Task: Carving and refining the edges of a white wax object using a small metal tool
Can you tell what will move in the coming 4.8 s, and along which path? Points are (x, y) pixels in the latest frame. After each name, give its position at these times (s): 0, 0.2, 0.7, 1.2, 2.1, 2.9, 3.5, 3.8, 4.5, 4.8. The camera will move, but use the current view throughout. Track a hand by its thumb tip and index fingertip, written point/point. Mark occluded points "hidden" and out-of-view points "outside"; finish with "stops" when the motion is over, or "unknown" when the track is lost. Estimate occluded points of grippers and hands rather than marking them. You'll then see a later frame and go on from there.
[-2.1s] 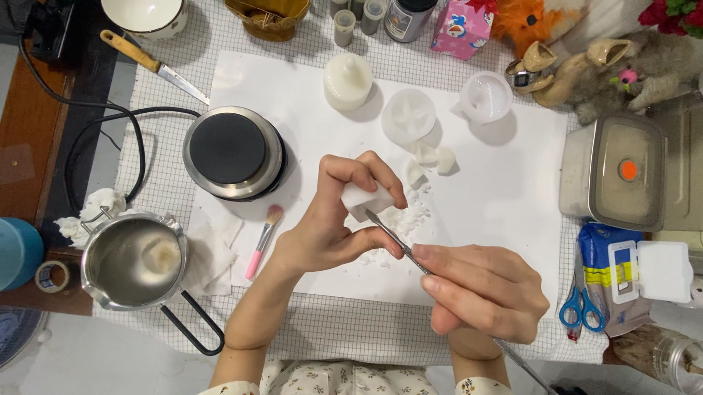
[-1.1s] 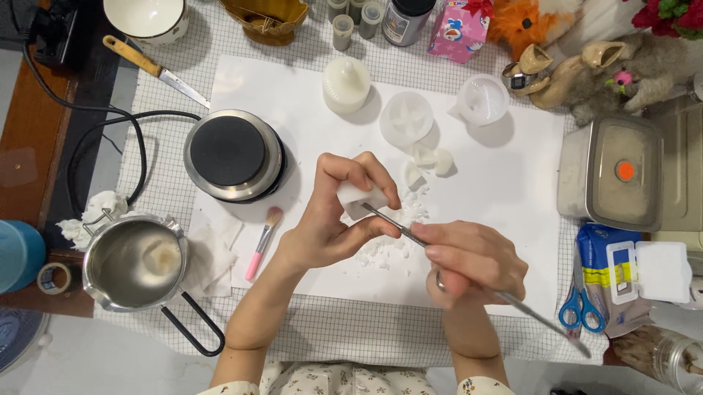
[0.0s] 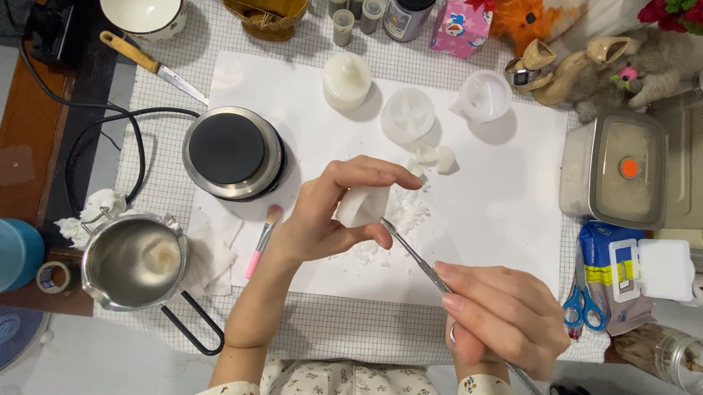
white wax chunk: (362, 205) (361, 212) (361, 222) (370, 230) (359, 227) (367, 228) (362, 234) (380, 218) stops
metal carving tool: (467, 311) (464, 313) (456, 323) (468, 320) (454, 322) (463, 317) (493, 290) (490, 301) (492, 304) (495, 295)
left hand: (394, 247)/(387, 183) (394, 255)/(399, 193) (394, 263)/(398, 212) (409, 279)/(407, 219) (400, 278)/(395, 217) (406, 266)/(396, 223) (407, 265)/(392, 235) (419, 258)/(406, 203) (421, 264)/(403, 207) (419, 255)/(399, 211)
right hand: (462, 339)/(453, 301) (461, 353)/(451, 307) (449, 360)/(441, 316) (468, 355)/(454, 311) (450, 350)/(439, 315) (461, 354)/(446, 307) (507, 321)/(475, 286) (496, 332)/(467, 288) (487, 328)/(459, 284) (479, 324)/(456, 277)

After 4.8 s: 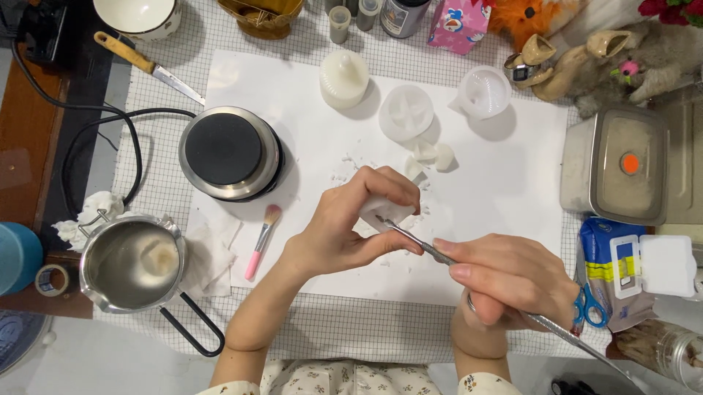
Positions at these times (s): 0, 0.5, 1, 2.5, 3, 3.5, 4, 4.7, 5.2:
white wax chunk: (384, 212) (377, 211) (377, 214) (351, 195) (343, 183) (358, 189) (367, 195) (367, 222) (360, 222)
metal carving tool: (497, 291) (498, 281) (496, 289) (517, 273) (446, 266) (531, 210) (466, 233) (461, 267) (463, 256)
left hand: (419, 251)/(399, 206) (421, 241)/(389, 199) (421, 235)/(397, 201) (406, 227)/(374, 183) (386, 179)/(357, 169) (401, 200)/(375, 177) (397, 187)/(378, 173) (415, 208)/(385, 216) (410, 205)/(371, 217)
right hand: (480, 319)/(457, 273) (482, 298)/(462, 260) (486, 322)/(459, 273) (494, 292)/(478, 258) (426, 274)/(426, 254) (516, 202)/(494, 181) (442, 216)/(432, 212) (433, 230)/(421, 228) (428, 228)/(418, 229)

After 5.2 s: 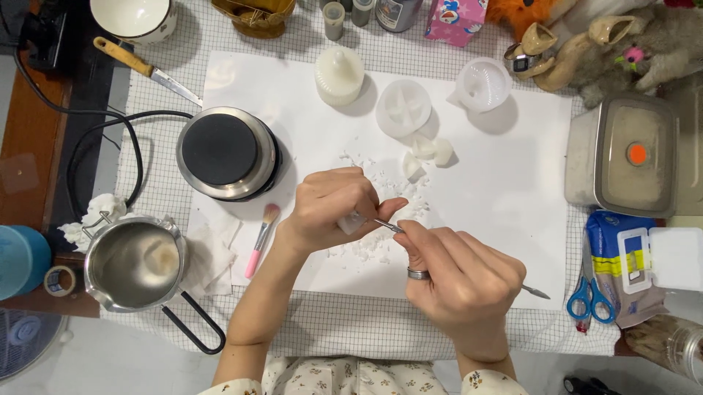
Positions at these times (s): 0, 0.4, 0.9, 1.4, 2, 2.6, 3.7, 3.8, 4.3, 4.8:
white wax chunk: (351, 222) (350, 222) (343, 201) (346, 218) (367, 224) (400, 206) (394, 167) (385, 158) (397, 193) (398, 201)
metal carving tool: (456, 256) (456, 250) (487, 242) (481, 231) (498, 248) outside (617, 303) (527, 298) (525, 274) (574, 312)
left hand: (401, 204)/(362, 217) (400, 207)/(363, 221) (397, 206)/(356, 202) (391, 214)/(395, 210) (407, 215)/(393, 218) (421, 212)/(416, 202) (398, 172)/(406, 140) (386, 164)/(389, 130) (417, 216)/(418, 148) (436, 262)/(420, 177)
right hand: (420, 227)/(410, 229) (412, 221)/(407, 228) (456, 226)/(450, 228) (444, 218)/(447, 216) (465, 234)/(466, 234) outside (671, 315)/(644, 308) (537, 313)/(573, 297) (510, 263)/(501, 221) (535, 313)/(520, 277)

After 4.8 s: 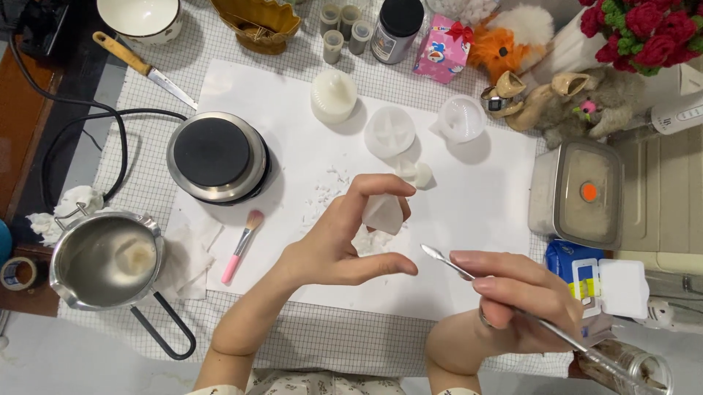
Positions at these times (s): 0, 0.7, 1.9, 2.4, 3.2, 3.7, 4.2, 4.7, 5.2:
white wax chunk: (383, 213) (379, 218) (385, 215) (387, 216) (371, 204) (370, 217) (377, 224) (371, 203) (372, 207)
metal carving tool: (527, 315) (459, 314) (450, 316) (451, 317) (492, 305) (461, 312) (449, 313) (451, 301) (448, 303)
left hand: (413, 270)/(404, 192) (418, 285)/(400, 195) (408, 260)/(411, 184) (406, 257)/(411, 180) (402, 234)/(392, 172) (410, 271)/(393, 190) (409, 264)/(399, 200) (408, 247)/(387, 175) (400, 234)/(392, 185)
right hand: (496, 314)/(485, 286) (438, 323)/(436, 298) (419, 283)/(424, 290) (421, 286)/(426, 289) (452, 288)/(469, 286) (424, 295)/(431, 280) (414, 298)/(428, 289) (420, 280)/(431, 273) (415, 277)/(421, 269)

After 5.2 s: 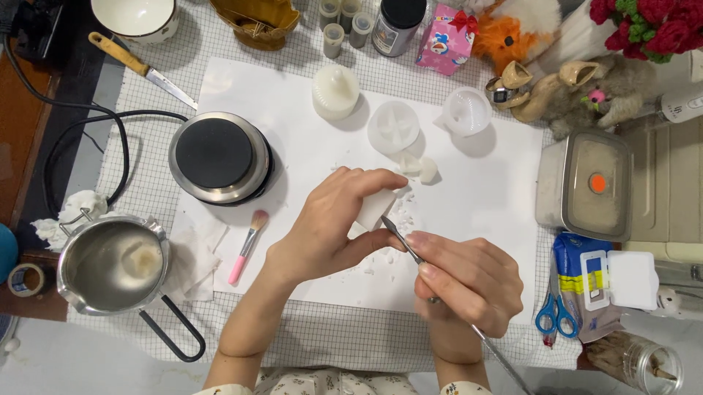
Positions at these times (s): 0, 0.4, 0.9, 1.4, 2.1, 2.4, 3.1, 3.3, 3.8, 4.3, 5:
white wax chunk: (376, 207) (375, 210) (379, 213) (385, 215) (378, 201) (368, 192) (350, 187) (367, 199) (375, 220) (382, 219) (375, 223)
metal carving tool: (457, 306) (463, 308) (462, 310) (465, 309) (456, 293) (498, 290) (519, 298) (496, 303) (473, 313) (471, 312) (496, 292)
left hand: (405, 234)/(396, 184) (402, 247)/(394, 186) (404, 249)/(401, 192) (407, 247)/(408, 197) (411, 231)/(392, 170) (410, 235)/(384, 164) (391, 199)/(370, 162) (407, 235)/(389, 178) (410, 261)/(392, 201) (410, 252)/(403, 202) (400, 259)/(398, 205)
right hand: (422, 280)/(428, 271) (425, 287)/(431, 275) (430, 284)/(433, 275) (430, 287)/(435, 275) (411, 269)/(419, 257) (453, 281)/(457, 260) (457, 287)/(462, 264) (439, 291)/(441, 268) (428, 290)/(432, 275) (430, 291)/(433, 282) (447, 292)/(443, 273)

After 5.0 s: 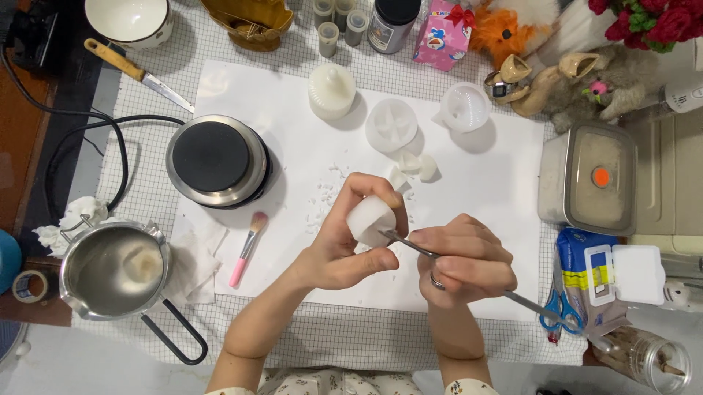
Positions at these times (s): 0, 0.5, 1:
white wax chunk: (371, 221) (358, 204) (370, 218)
metal carving tool: (494, 287) (482, 300) (469, 307)
left hand: (396, 256)/(393, 202) (404, 248)/(379, 182) (409, 257)/(386, 204)
right hand: (445, 288)/(441, 269) (424, 290)/(426, 267) (425, 285)/(427, 271)

